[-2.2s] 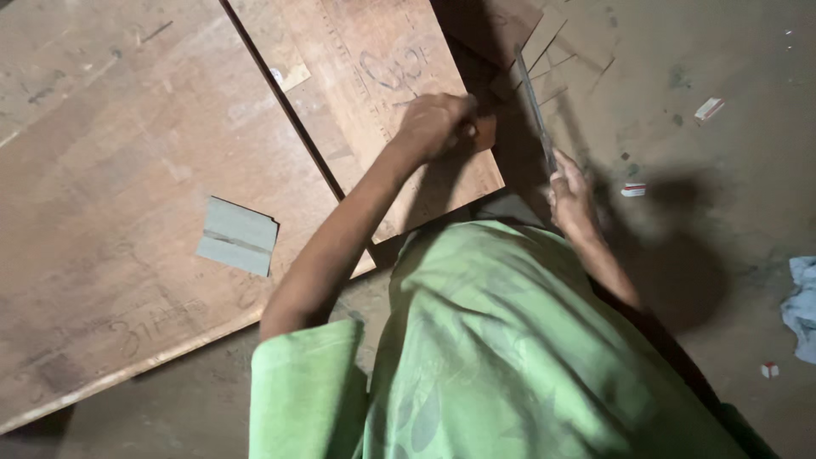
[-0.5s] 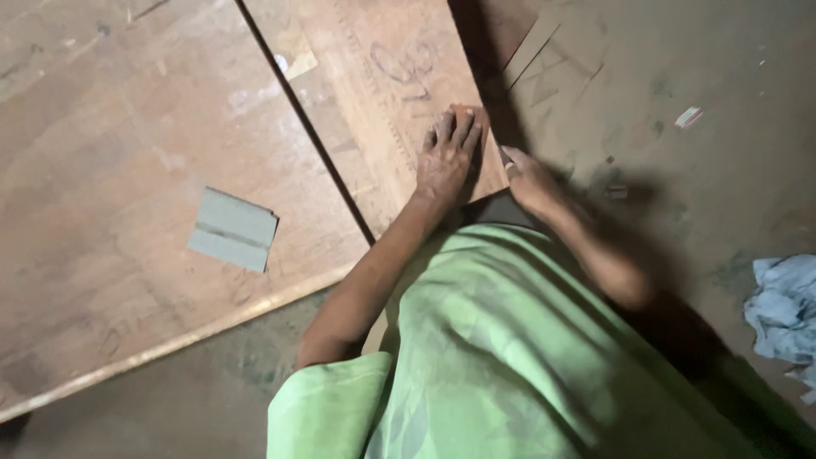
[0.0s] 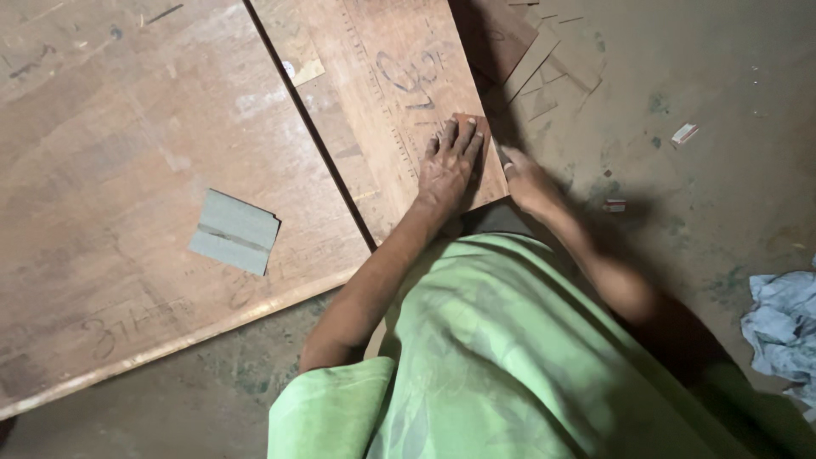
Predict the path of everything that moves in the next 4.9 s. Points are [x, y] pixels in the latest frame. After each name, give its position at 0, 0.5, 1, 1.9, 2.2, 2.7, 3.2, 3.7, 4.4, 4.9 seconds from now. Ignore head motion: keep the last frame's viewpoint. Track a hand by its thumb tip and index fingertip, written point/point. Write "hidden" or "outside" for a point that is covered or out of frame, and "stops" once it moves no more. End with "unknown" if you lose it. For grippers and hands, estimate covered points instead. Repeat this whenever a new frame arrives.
long metal file: [500, 152] [574, 92] [533, 143] [539, 153] [528, 147] [524, 141] [498, 132] [486, 146] [480, 136] [484, 125]
tapered wood-grain laminate piece: [468, 143] [457, 144] [471, 160] [458, 152] [454, 162] [459, 155] [461, 155] [462, 158] stops
left hand: [464, 169]/[477, 134] [409, 130]/[413, 106] [462, 152]/[487, 135] [454, 145]/[463, 132] [447, 146]/[444, 128] [462, 187]/[462, 138] [469, 184]/[466, 138] [455, 174]/[464, 140] [464, 172]/[466, 138] [462, 171]/[469, 142]
right hand: [514, 171]/[506, 155] [586, 156]/[583, 132] [552, 195]/[551, 172] [550, 201]/[551, 180] [542, 199]/[543, 179] [536, 193]/[538, 170] [526, 189]/[520, 165] [509, 179]/[502, 155] [500, 161]/[491, 138] [506, 161]/[498, 143]

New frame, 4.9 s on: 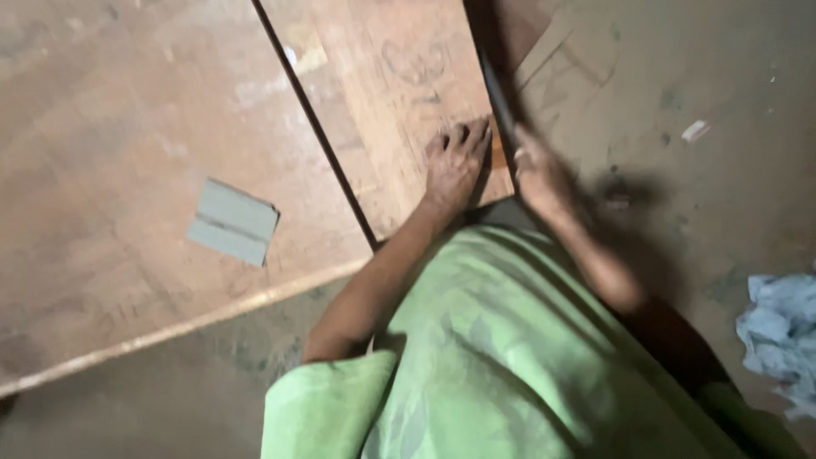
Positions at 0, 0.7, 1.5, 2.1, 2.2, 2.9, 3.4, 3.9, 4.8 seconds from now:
long metal file: [501, 108] [506, 137] [513, 160] [513, 159] [521, 123] [560, 132] [547, 137] [545, 139] [537, 77]
tapered wood-grain laminate piece: [483, 144] [486, 139] [489, 142] [489, 143] [491, 139] [507, 153] [494, 162] [495, 170] [498, 162]
left hand: [476, 156]/[485, 126] [478, 155]/[485, 123] [480, 160]/[487, 125] [484, 151]/[491, 122] [491, 166]/[490, 123] [513, 185]/[489, 130] [456, 155]/[518, 142] [447, 155]/[516, 149] [481, 156]/[491, 127]
right hand: [523, 146]/[515, 127] [513, 149]/[507, 128] [524, 177]/[519, 152] [525, 176]/[521, 153] [539, 179]/[538, 156] [568, 192]/[570, 168] [558, 195]/[556, 172] [555, 198]/[555, 176] [589, 194]/[587, 166]

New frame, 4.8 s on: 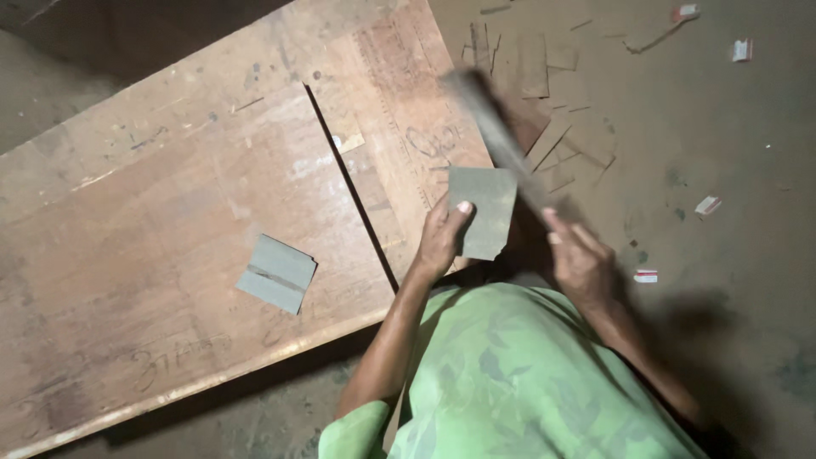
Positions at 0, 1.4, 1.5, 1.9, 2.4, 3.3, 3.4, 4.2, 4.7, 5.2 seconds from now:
long metal file: [502, 147] [538, 116] [510, 115] [534, 86] [514, 75] [481, 60] [480, 61] [500, 58] [494, 65] [478, 112]
tapered wood-grain laminate piece: [482, 210] [485, 158] [486, 177] [473, 179] [430, 168] [424, 134] [419, 132] [426, 118] stops
left hand: [467, 204]/[475, 186] [457, 196]/[471, 169] [456, 201]/[482, 173] [475, 226]/[446, 197] [447, 180]/[444, 156] [448, 144]/[452, 128] [444, 142]/[443, 121] [448, 133]/[454, 112] [444, 131]/[451, 111] [437, 136]/[459, 131]
right hand: [557, 233]/[550, 208] [572, 227]/[580, 187] [541, 229]/[550, 184] [514, 192]/[543, 141] [538, 199]/[535, 158] [518, 218]/[512, 175] [519, 217]/[514, 175] [525, 207]/[528, 165] [521, 204]/[524, 171] [543, 228]/[540, 201]

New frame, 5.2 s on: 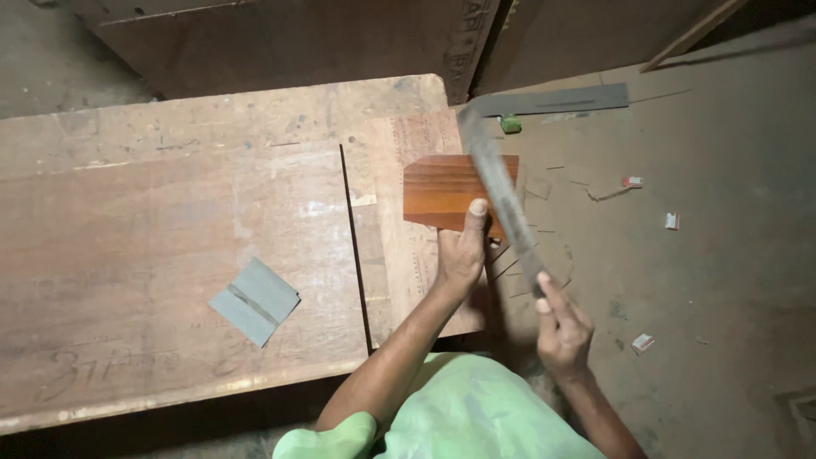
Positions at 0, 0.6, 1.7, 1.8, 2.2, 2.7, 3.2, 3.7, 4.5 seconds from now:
long metal file: [505, 198] [528, 166] [516, 220] [518, 228] [525, 246] [522, 260] [517, 265] [497, 277] [489, 293]
tapered wood-grain laminate piece: [459, 194] [426, 185] [416, 183] [427, 233] [428, 266] [454, 276] [461, 280] stops
left hand: [477, 203]/[489, 207] [430, 176]/[441, 186] [425, 177]/[433, 187] [435, 222]/[438, 227] [437, 301]/[422, 305] [471, 302]/[468, 265] [476, 302]/[475, 271] stops
right hand: [544, 298]/[544, 274] [544, 262]/[547, 235] [525, 306]/[540, 278] [524, 307]/[539, 280] [534, 322]/[547, 296] [534, 327]/[544, 303] [531, 327]/[537, 304] [516, 327]/[511, 313] [508, 331]/[500, 318]

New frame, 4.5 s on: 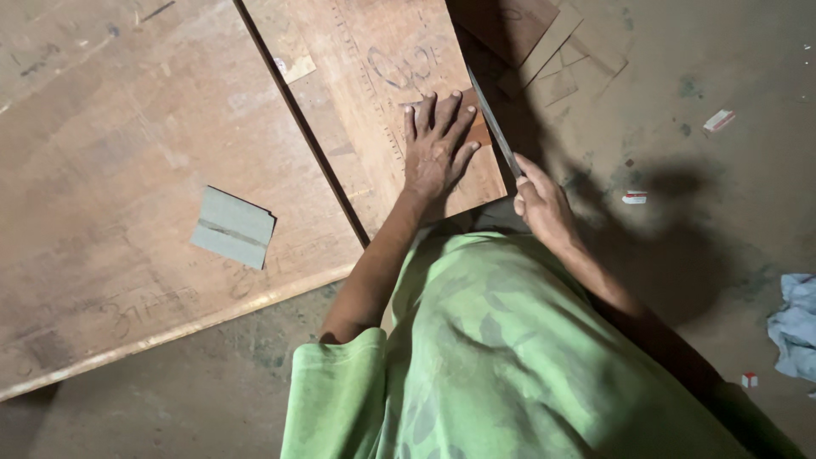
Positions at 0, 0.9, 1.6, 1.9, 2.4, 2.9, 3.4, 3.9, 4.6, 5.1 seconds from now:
long metal file: [496, 130] [495, 140] [496, 146] [501, 156] [500, 155] [498, 140] [495, 135] [502, 149] [495, 138] [548, 110]
right hand: [521, 182]/[512, 160] [511, 172]/[503, 152] [501, 149]/[491, 130] [515, 188]/[509, 167] [513, 175]/[507, 154] [507, 153]/[497, 133] [505, 152]/[497, 131] [511, 163]/[503, 143] [503, 149]/[489, 131] [563, 168]/[560, 148]

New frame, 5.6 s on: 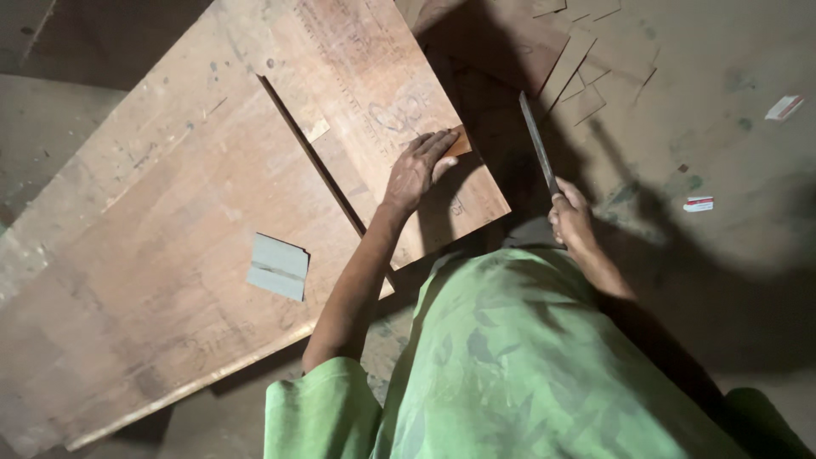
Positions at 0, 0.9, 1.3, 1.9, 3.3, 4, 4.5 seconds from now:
long metal file: [538, 147] [528, 134] [534, 141] [491, 111] [542, 122] [516, 83] [462, 127]
tapered wood-grain laminate piece: [446, 143] [443, 137] [334, 145] [229, 147] stops
square grey-backed laminate piece: [278, 266] [278, 266] [278, 266] [271, 228] [375, 140] [430, 144] [443, 145]
left hand: [455, 161]/[451, 131] [455, 158]/[448, 125] [325, 166]/[321, 131] [259, 249]/[212, 246] [361, 168]/[315, 143] [402, 165]/[384, 133] [452, 177]/[432, 130]
right hand: [556, 197]/[552, 179] [548, 192]/[549, 174] [551, 189]/[553, 166] [518, 173]/[527, 144] [554, 193]/[560, 167] [542, 186]/[545, 151] [506, 193]/[499, 167]

